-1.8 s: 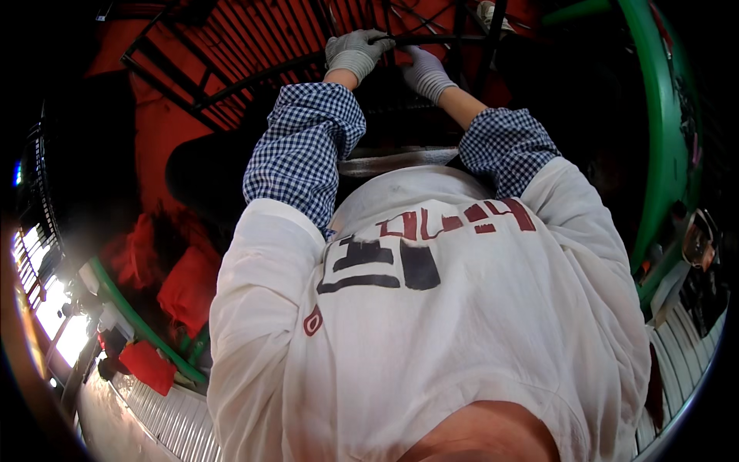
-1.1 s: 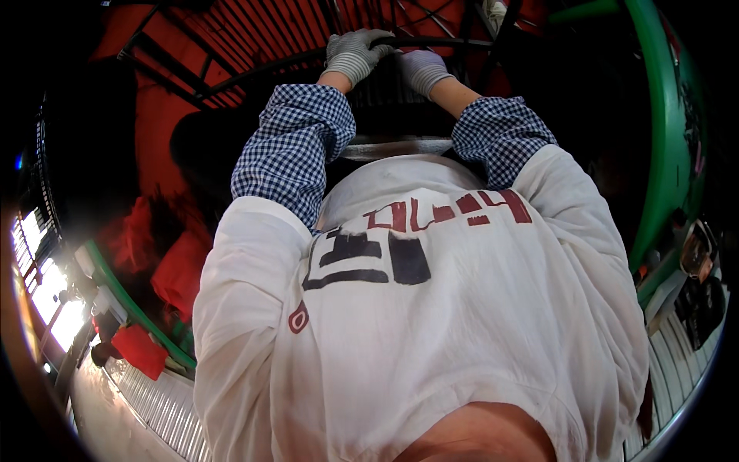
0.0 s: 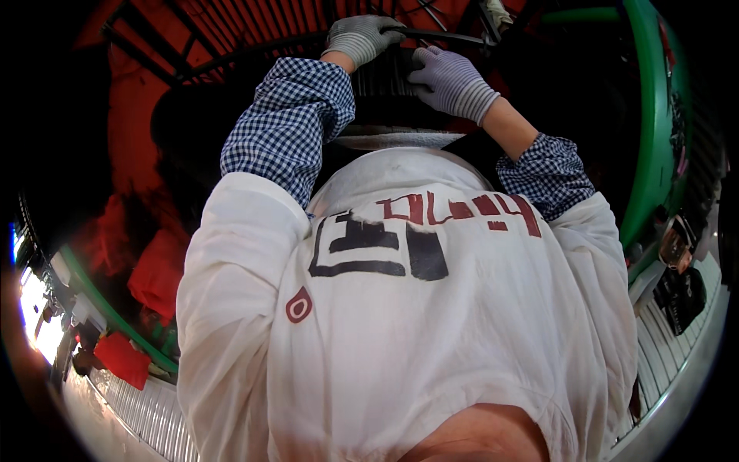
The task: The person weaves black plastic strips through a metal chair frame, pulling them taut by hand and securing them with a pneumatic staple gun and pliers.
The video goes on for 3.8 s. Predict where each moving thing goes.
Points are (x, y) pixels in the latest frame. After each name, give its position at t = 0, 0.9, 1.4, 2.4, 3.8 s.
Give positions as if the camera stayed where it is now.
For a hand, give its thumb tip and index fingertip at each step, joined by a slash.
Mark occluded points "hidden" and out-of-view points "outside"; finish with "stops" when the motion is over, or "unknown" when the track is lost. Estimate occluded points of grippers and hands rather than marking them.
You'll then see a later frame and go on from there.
black plastic strip: hidden hidden (425, 64) hidden (445, 75)
left hand: (404, 32)/(395, 23) (403, 37)/(394, 25) (403, 40)/(395, 25) (406, 49)/(396, 31) (405, 43)/(401, 30)
right hand: (420, 84)/(417, 74) (407, 77)/(392, 68) (395, 58)/(395, 53) (387, 52)/(388, 50) (403, 64)/(398, 59)

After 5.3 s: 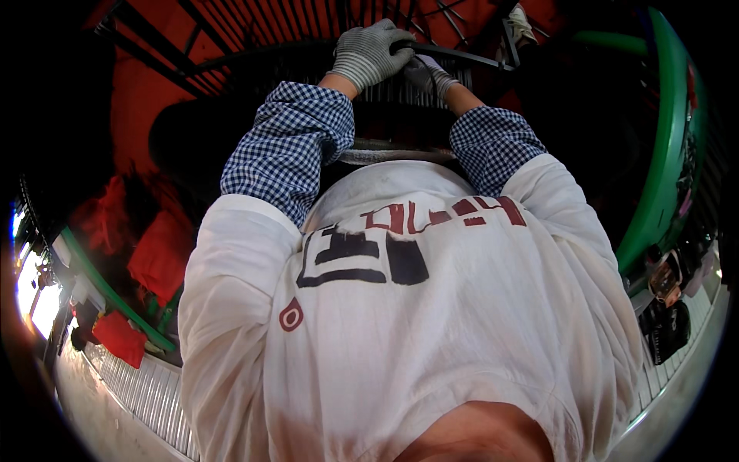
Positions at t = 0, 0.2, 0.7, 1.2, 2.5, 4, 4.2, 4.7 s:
black plastic strip: (433, 81) (440, 85) (449, 71) (420, 46) (396, 42) hidden (417, 39) (442, 38)
right hand: (400, 60)/(394, 60) (397, 71)/(391, 70) (378, 79)/(369, 71) outside/(414, 1) (385, 40)/(369, 31) (428, 41)/(426, 38) (433, 42)/(421, 25) (425, 25)/(428, 23)

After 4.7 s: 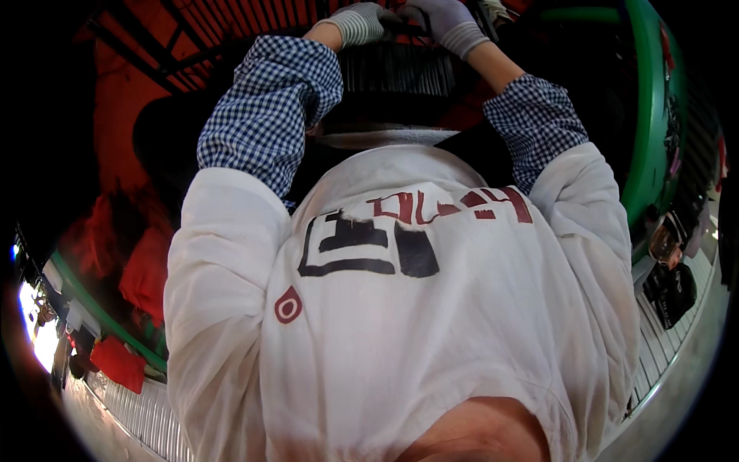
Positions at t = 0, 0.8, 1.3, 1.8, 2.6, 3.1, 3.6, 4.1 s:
black metal chair frame: (275, 18) (275, 17) (276, 17) (274, 16) outside (253, 4) outside (251, 30)
black plastic strip: (425, 21) (421, 18) (418, 16) (400, 19) (416, 10) (397, 8) hidden hidden
pneumatic staple gun: hidden hidden hidden hidden hidden (635, 227) (633, 221) (631, 246)
left hand: (388, 36)/(392, 22) (389, 41)/(395, 27) (390, 37)/(395, 23) (399, 37)/(385, 31) (399, 17)/(386, 17) (381, 17)/(364, 20) (367, 24)/(351, 26) (367, 45)/(353, 42)
right hand: (408, 9)/(410, 8) (415, 21)/(407, 11) (419, 21)/(421, 20) (397, 22)/(394, 17) (658, 207)/(666, 211) (624, 256)/(620, 267) (620, 224)/(632, 236) (647, 234)/(644, 228)

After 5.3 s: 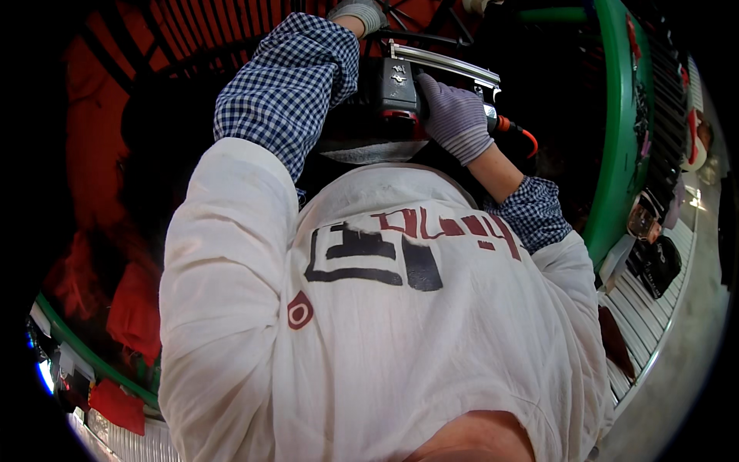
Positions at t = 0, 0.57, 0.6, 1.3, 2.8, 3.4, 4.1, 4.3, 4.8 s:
black metal chair frame: (260, 25) (256, 29) (256, 29) (267, 17) outside outside (266, 4) (284, 15) (272, 23)
black plastic strip: hidden hidden hidden hidden (369, 32) (364, 43) (387, 15) (410, 11) (412, 6)
pneumatic staple gun: (430, 85) (426, 84) (426, 84) (469, 85) (599, 259) hidden hidden hidden hidden
pink-handled pliers: (645, 144) (645, 144) (645, 144) (645, 144) (645, 144) (662, 170) (614, 152) (622, 161) (462, 73)
left hand: (385, 21)/(369, 22) (383, 23)/(368, 27) (384, 22)/(369, 26) (379, 19)/(368, 22) (364, 44)/(346, 43) (354, 51)/(339, 47) (356, 35)/(347, 32) (379, 21)/(369, 18) (389, 24)/(380, 18)
right hand: (424, 103)/(423, 79) (421, 101)/(419, 75) (420, 101)/(419, 74) (467, 107)/(478, 80) (644, 103)/(643, 102) (653, 165)/(653, 165) (610, 145)/(609, 146) (617, 152)/(621, 159) (470, 86)/(474, 55)

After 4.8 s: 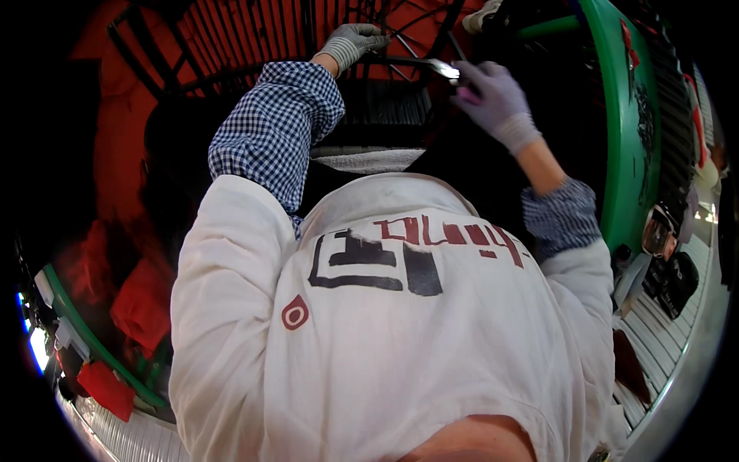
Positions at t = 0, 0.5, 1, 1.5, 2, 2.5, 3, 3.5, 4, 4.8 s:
black metal chair frame: (283, 37) (287, 44) (284, 42) (294, 18) (300, 15) (313, 12) (289, 10) outside outside outside
pink-handled pliers: (453, 77) (409, 69) (408, 67) (429, 67) (573, 111) (640, 153) stops
left hand: (388, 39)/(381, 35) (386, 40)/(382, 37) (388, 40)/(378, 32) (360, 17)/(352, 12) (380, 64)/(365, 62) (388, 70)/(375, 63) (345, 28)/(333, 23) outside outside outside
right hand: (464, 93)/(466, 62) (417, 75)/(415, 50) (415, 72)/(414, 49) (455, 70)/(461, 46) (619, 96)/(630, 97) outside outside outside outside (542, 185)/(536, 191)

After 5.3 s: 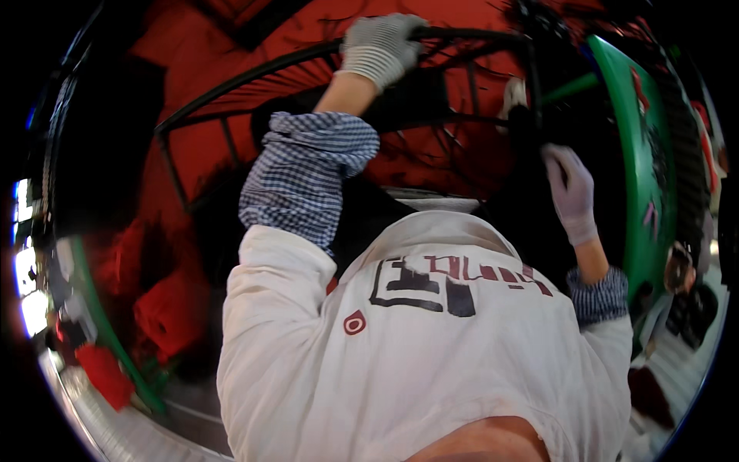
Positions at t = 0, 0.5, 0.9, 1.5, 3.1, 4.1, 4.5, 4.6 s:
black metal chair frame: (346, 81) (310, 126) (343, 113) (359, 115) (297, 135) (369, 119) (366, 105) (365, 103)
long black plastic strip: (525, 129) (445, 99) (468, 109) (477, 140) hidden (466, 160) (578, 153) (565, 160)
left hand: (418, 38)/(420, 22) (435, 97)/(434, 74) (433, 111)/(431, 88) (430, 109)/(427, 85) (461, 123)/(454, 108) (443, 119)/(447, 96) (446, 96)/(434, 77) (447, 93)/(433, 74)
right hand: (546, 170)/(545, 158) (450, 111)/(441, 119) (479, 109)/(473, 94) (456, 122)/(447, 112) (551, 91)/(536, 79) (461, 139)/(451, 141) (657, 216)/(656, 208) (677, 251)/(677, 245)

